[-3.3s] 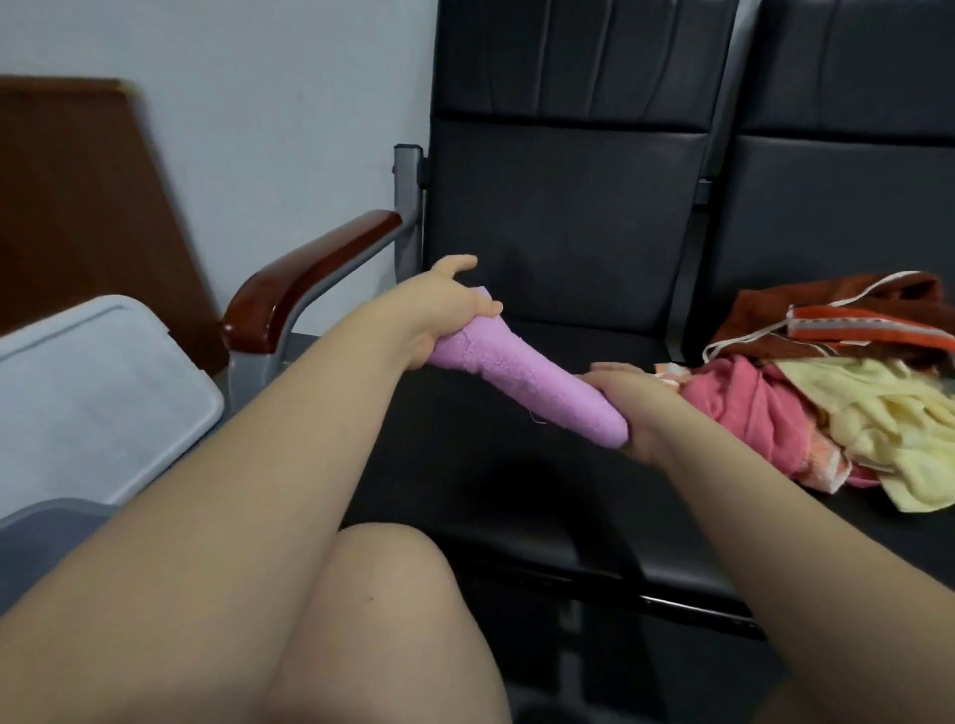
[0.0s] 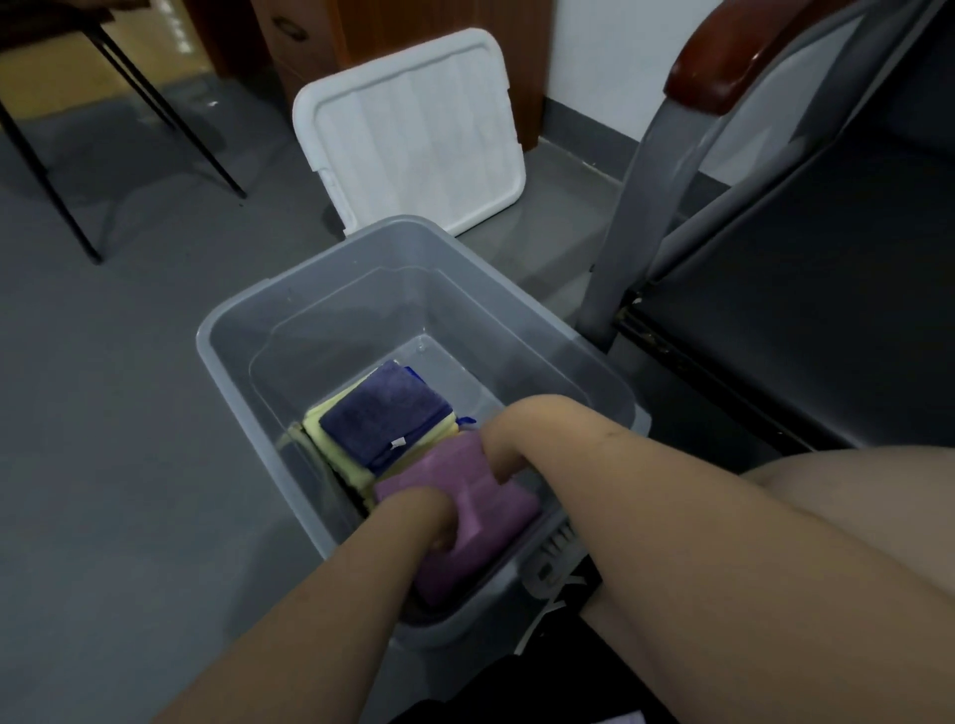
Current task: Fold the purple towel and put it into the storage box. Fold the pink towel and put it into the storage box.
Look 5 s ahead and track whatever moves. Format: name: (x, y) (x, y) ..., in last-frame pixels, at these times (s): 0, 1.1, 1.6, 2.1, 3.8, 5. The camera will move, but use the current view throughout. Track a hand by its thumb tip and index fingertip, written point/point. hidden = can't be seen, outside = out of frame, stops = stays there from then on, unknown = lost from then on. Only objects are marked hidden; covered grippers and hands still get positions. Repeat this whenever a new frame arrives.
left hand: (448, 536)/(434, 541) outside outside outside outside outside
right hand: (506, 475)/(506, 464) outside outside outside outside outside

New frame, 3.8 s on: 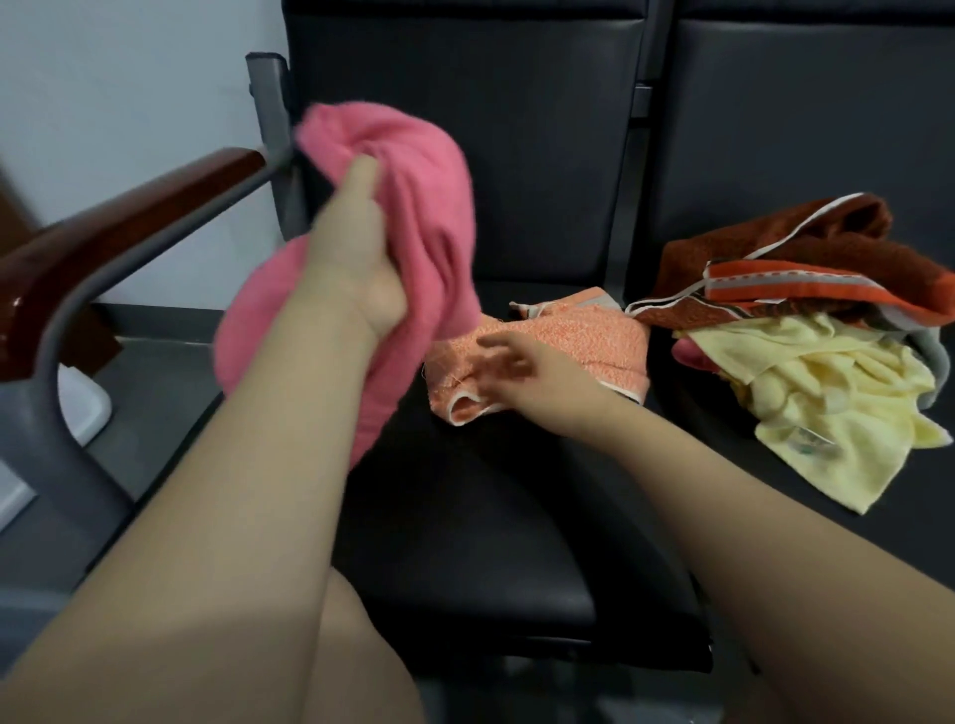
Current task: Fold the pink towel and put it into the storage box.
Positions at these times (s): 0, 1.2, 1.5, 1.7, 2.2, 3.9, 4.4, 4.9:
pink towel: (400, 261) (454, 406) (451, 392) (488, 343) (540, 360) (525, 353) (512, 247) (501, 483)
left hand: (376, 163)/(413, 163) (413, 357)/(406, 355) (384, 318)/(377, 324) (372, 280)/(380, 282) (406, 369)/(418, 331) (296, 134)/(304, 114) (293, 153)/(305, 153) (390, 514)/(383, 492)
right hand: (479, 381)/(472, 346) (508, 391)/(512, 395) (544, 323)/(540, 337) (601, 264)/(596, 266) (651, 260)/(646, 249) (823, 116)/(807, 76) (845, 108)/(824, 97) (623, 512)/(602, 515)

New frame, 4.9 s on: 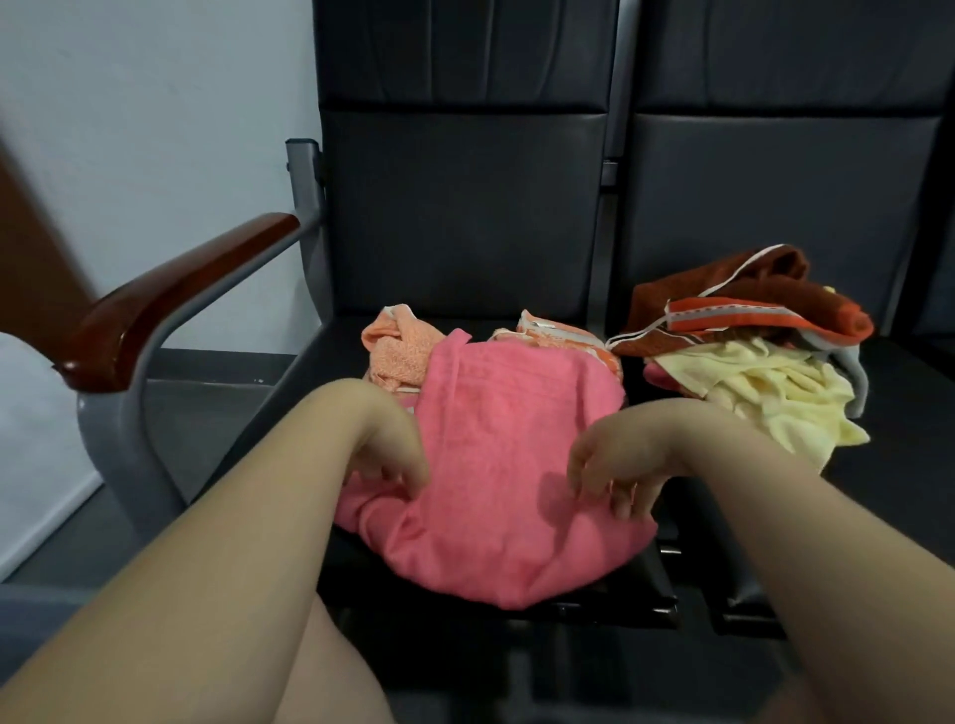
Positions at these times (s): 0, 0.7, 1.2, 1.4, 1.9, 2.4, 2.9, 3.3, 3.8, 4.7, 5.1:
pink towel: (500, 470) (510, 488) (510, 490) (505, 482) (492, 471) (481, 511) (482, 511) (491, 519) (487, 526) (505, 501) (501, 500)
left hand: (409, 500)/(400, 489) (459, 362)/(440, 342) (436, 350)/(432, 334) (441, 349)/(435, 357) (437, 301)/(443, 297) (355, 460)/(362, 460) (365, 445)/(374, 443) (393, 436)/(394, 431) (393, 437)/(391, 434) (379, 397)/(372, 395) (365, 391)/(367, 386)
right hand: (599, 494)/(583, 499) (595, 379)/(606, 374) (582, 390)/(596, 371) (579, 386)/(595, 382) (573, 417)/(572, 394) (599, 499)/(595, 481) (578, 452)/(591, 431) (570, 559)/(530, 548) (550, 564)/(544, 548) (594, 401)/(611, 415) (608, 372)/(609, 376)

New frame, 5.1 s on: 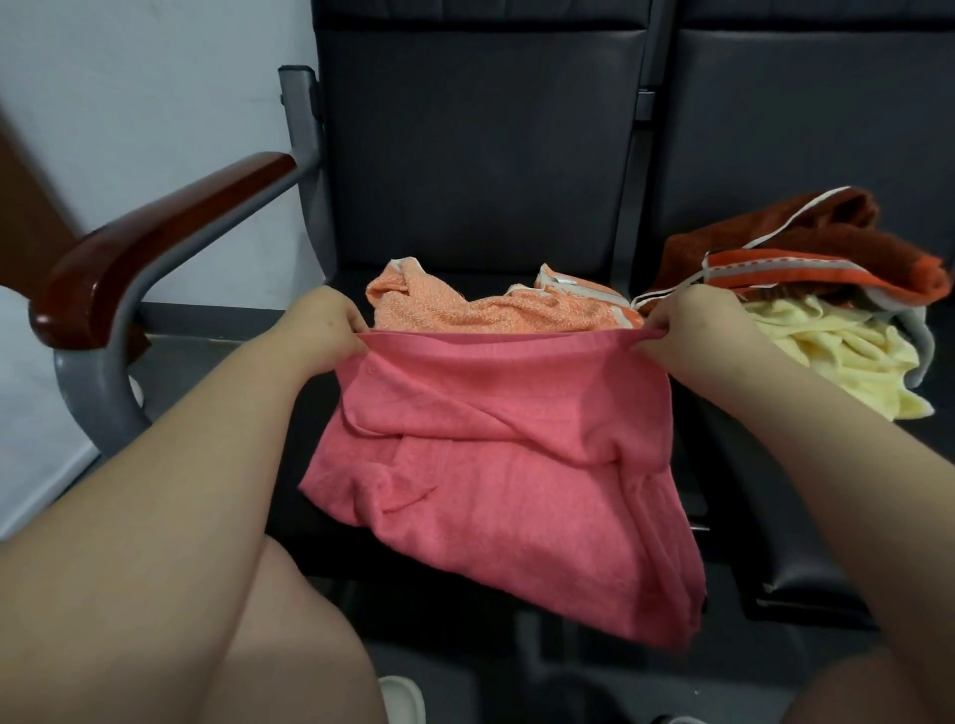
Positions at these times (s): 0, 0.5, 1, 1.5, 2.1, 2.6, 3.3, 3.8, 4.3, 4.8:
pink towel: (515, 470) (512, 473) (517, 374) (578, 177) (573, 292) (539, 373) (538, 375) (567, 349) (595, 298) (557, 179)
left hand: (369, 352)/(371, 345) (366, 358)/(355, 354) (339, 249)/(352, 235) outside (350, 148)/(339, 123) (507, 247)/(508, 232) (509, 254)/(526, 234) (543, 297)/(516, 257) (517, 226)/(530, 219) (474, 14)/outside
right hand: (640, 333)/(640, 338) (647, 341)/(645, 348) (681, 259)/(677, 258) outside (784, 99)/(784, 101) (549, 243)/(549, 238) (525, 244)/(536, 238) (599, 186)/(577, 168) (686, 122)/(654, 99) outside

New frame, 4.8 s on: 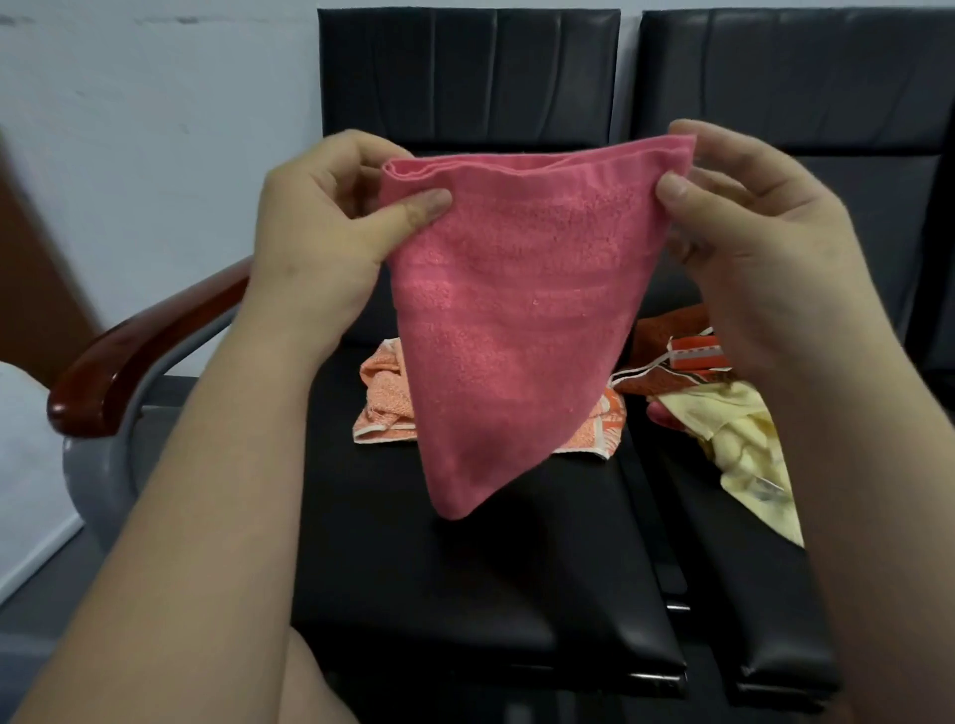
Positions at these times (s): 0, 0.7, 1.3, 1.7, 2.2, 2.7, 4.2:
pink towel: (522, 306) (531, 304) (496, 492) (517, 555) (510, 502) (506, 499) (303, 457)
left hand: (454, 193)/(436, 166) (460, 195)/(435, 170) (413, 543)/(418, 510) (416, 626)/(425, 614) (444, 446)/(444, 442) (439, 432)/(434, 440) (188, 424)/(198, 385)
right hand: (665, 189)/(665, 145) (638, 183)/(677, 143) (610, 551)/(575, 530) (669, 634)/(632, 626) (572, 458)/(572, 454) (560, 444)/(575, 456) (338, 405)/(327, 403)

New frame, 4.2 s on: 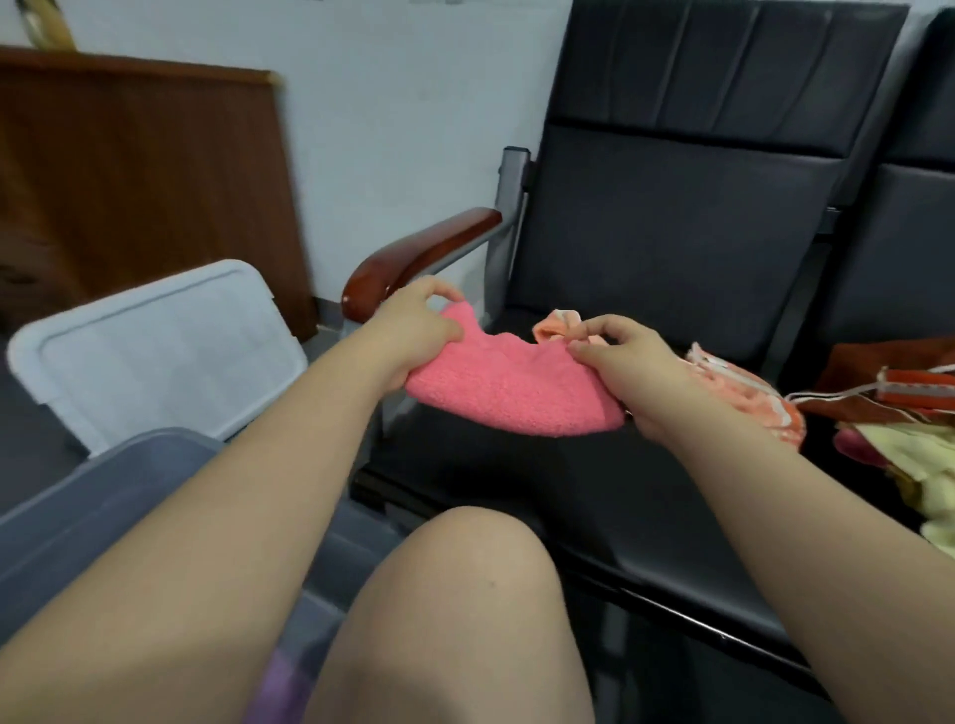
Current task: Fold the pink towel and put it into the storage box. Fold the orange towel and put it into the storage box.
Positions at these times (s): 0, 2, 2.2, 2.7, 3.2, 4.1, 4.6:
pink towel: (515, 382) (141, 653) (182, 618) (182, 618) (182, 618) hidden hidden
orange towel with white trim: (716, 388) (716, 388) (716, 388) (716, 388) (716, 388) (701, 455) (681, 464)
left hand: (460, 327)/(469, 299) (120, 651)/(102, 643) (143, 595)/(117, 585) (377, 367)/(364, 359) (670, 407)/(637, 390) (639, 447)/(675, 422) (612, 411)/(617, 371)
right hand: (575, 342)/(565, 338) (220, 566)/(218, 563) (222, 537)/(210, 542) (374, 380)/(367, 383) (670, 412)/(679, 393) (703, 394)/(694, 377) (699, 437)/(713, 438)

